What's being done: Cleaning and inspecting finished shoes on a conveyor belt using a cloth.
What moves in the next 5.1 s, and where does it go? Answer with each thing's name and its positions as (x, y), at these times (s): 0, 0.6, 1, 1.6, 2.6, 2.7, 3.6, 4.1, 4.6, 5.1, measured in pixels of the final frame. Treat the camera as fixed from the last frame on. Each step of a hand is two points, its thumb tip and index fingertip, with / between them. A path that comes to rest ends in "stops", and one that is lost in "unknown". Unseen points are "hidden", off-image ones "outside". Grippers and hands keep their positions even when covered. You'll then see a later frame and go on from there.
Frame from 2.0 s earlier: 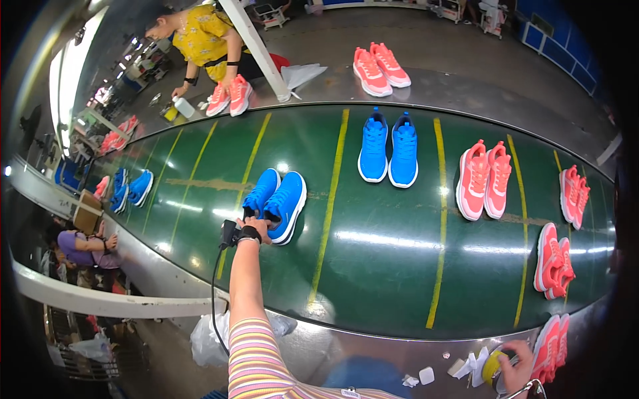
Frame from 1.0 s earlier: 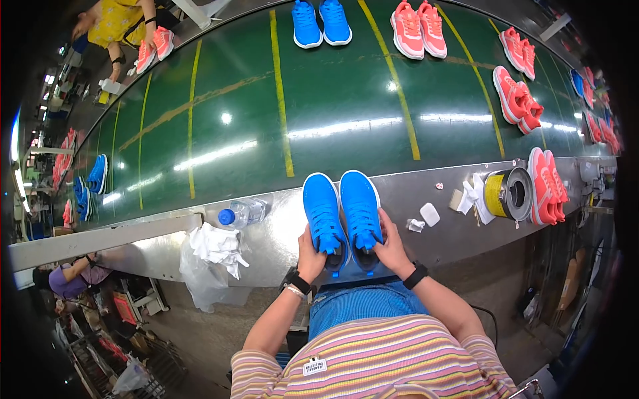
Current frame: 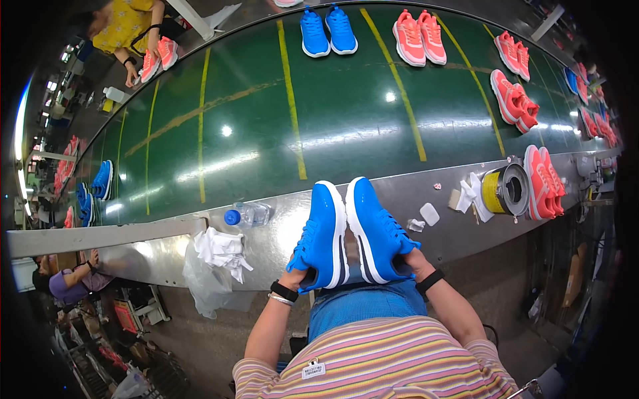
blue sneaker with white sole: (321, 235) (341, 257) (348, 261) (333, 268) (345, 278) (345, 279) (350, 278) (351, 280) (333, 267) (327, 261)
small crumpled white cloth: (415, 225) (415, 225) (415, 225) (380, 229) (341, 241) (339, 241) (334, 229) (329, 223) (350, 253) (351, 235)
left hand: (312, 250)/(315, 238) (316, 261)/(333, 261) (317, 274)/(333, 274) (324, 280)/(339, 278) (344, 290)/(358, 288) (345, 291)/(359, 289) (348, 295)/(361, 291) (348, 303)/(356, 296) (339, 291)/(343, 279) (327, 288)/(328, 275)
right hand: (393, 243)/(385, 234) (440, 224)/(441, 217) (467, 197)/(468, 190) (390, 227)/(385, 224) (339, 232)/(339, 231) (337, 231)/(337, 230) (335, 225)/(337, 225) (334, 219)/(335, 220) (351, 249)/(350, 250) (357, 237)/(355, 232)

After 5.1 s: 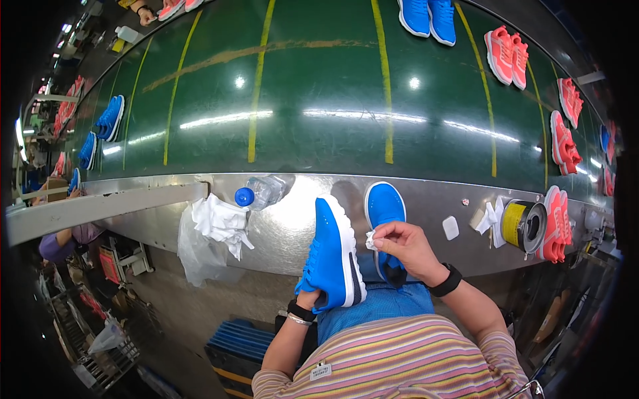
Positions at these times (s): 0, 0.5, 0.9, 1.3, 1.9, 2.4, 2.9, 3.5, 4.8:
blue sneaker with white sole: (332, 253) (335, 259) (335, 235) (340, 246) (340, 246) (340, 246) (340, 246) (335, 265) (325, 261)
small crumpled white cloth: (371, 240) (371, 234) (375, 229) (374, 221) (321, 202) (312, 203) (383, 203) (347, 219) (331, 211)
clear plastic bottle with blue cap: (262, 192) (262, 192) (262, 192) (262, 192) (267, 183) (260, 186) (249, 199) stops
left hand: (324, 277)/(327, 262) (324, 277)/(328, 265) (330, 252)/(317, 230) (276, 222)/(233, 204) (273, 200)/(291, 174) (267, 200)/(276, 177) (292, 240)/(253, 220) (325, 275)/(315, 246) (322, 281)/(315, 251)
right hand: (377, 244)/(376, 237) (373, 236)/(373, 228) (378, 230)/(375, 219) (379, 220)/(376, 210) (321, 200)/(319, 192) (313, 200)/(312, 193) (384, 200)/(382, 192) (352, 222)/(347, 216) (338, 211)/(337, 211)

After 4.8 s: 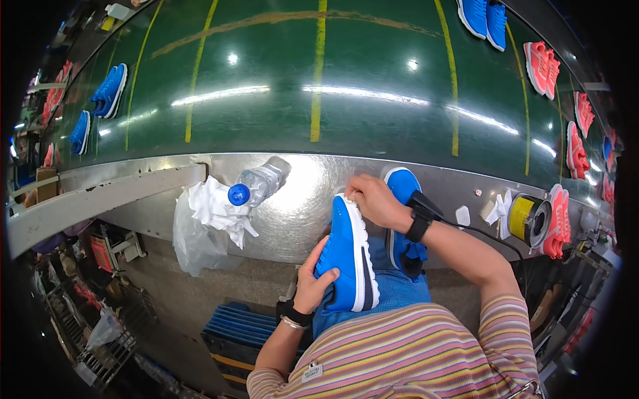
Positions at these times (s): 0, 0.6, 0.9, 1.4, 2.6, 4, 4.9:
blue sneaker with white sole: (348, 253) (350, 253) (352, 230) (361, 214) (340, 225) (339, 213) (376, 182)
blue sneaker with white sole: (405, 214) (405, 214) (405, 214) (398, 218) (407, 220) (407, 198) (424, 166)
small crumpled white cloth: (348, 198) (345, 198) (430, 203) (450, 214) stops
left hand: (336, 272)/(327, 239) (337, 271)/(328, 239) (346, 253)/(328, 215) (351, 250)/(332, 211) (306, 241)/(296, 215) (308, 200)/(322, 205) (347, 176)/(378, 172)
right hand: (355, 197)/(353, 197) (352, 197)/(351, 200) (432, 205)/(432, 201) (409, 258)/(417, 222) (424, 241)/(443, 213) (434, 195)/(418, 194) (447, 171)/(426, 165)

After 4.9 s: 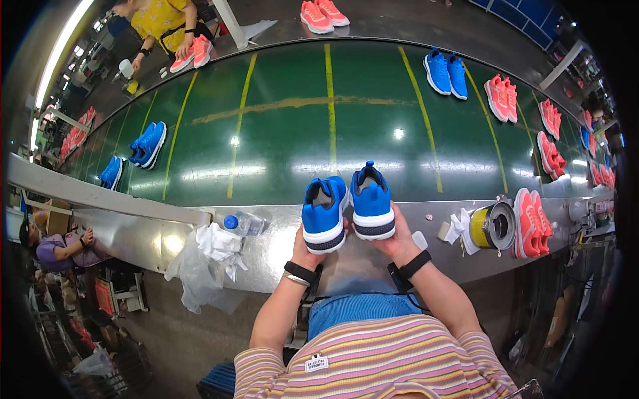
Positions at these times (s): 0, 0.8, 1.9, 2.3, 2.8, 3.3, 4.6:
blue sneaker with white sole: (326, 212) (321, 234) (358, 206) (384, 173) (472, 137) (484, 145) (484, 145)
blue sneaker with white sole: (371, 202) (367, 227) (400, 212) (415, 183) (478, 149) (503, 157) (503, 157)
coral pink sneaker: (525, 222) (525, 222) (525, 222) (525, 222) (525, 222) (525, 222) (317, 252)
coral pink sneaker: (540, 221) (540, 221) (540, 221) (540, 221) (540, 221) (535, 223) (349, 232)
left hand: (309, 214)/(332, 210) (311, 261)/(313, 249) (337, 234)/(342, 223) (356, 204)/(360, 191) (441, 145)/(439, 134) (447, 150)/(434, 143) (320, 287)/(298, 263)
right hand: (387, 200)/(369, 199) (378, 245)/(372, 235) (405, 229)/(398, 223) (423, 198)/(416, 187) (479, 154)/(478, 149) (531, 250)/(536, 246) (367, 267)/(376, 241)

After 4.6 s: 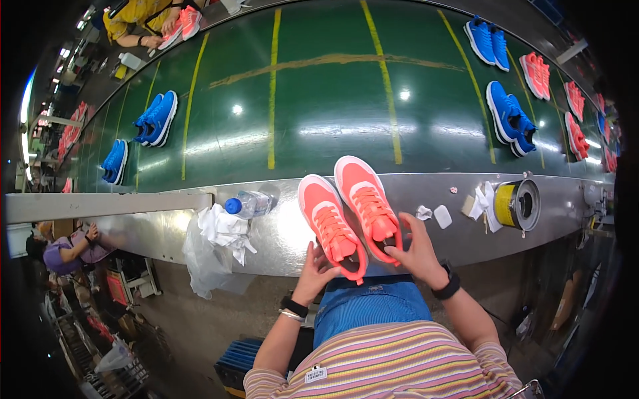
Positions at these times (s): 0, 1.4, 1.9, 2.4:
coral pink sneaker: (330, 225) (321, 233) (315, 233) (320, 223)
coral pink sneaker: (368, 207) (379, 224) (382, 225) (366, 216)
left hand: (337, 267)/(311, 240) (310, 259)/(312, 245) (306, 266)/(302, 244) (316, 263)/(302, 233)
right hand: (389, 246)/(398, 217) (395, 234)/(384, 227) (399, 240)/(393, 220) (373, 259)/(386, 219)

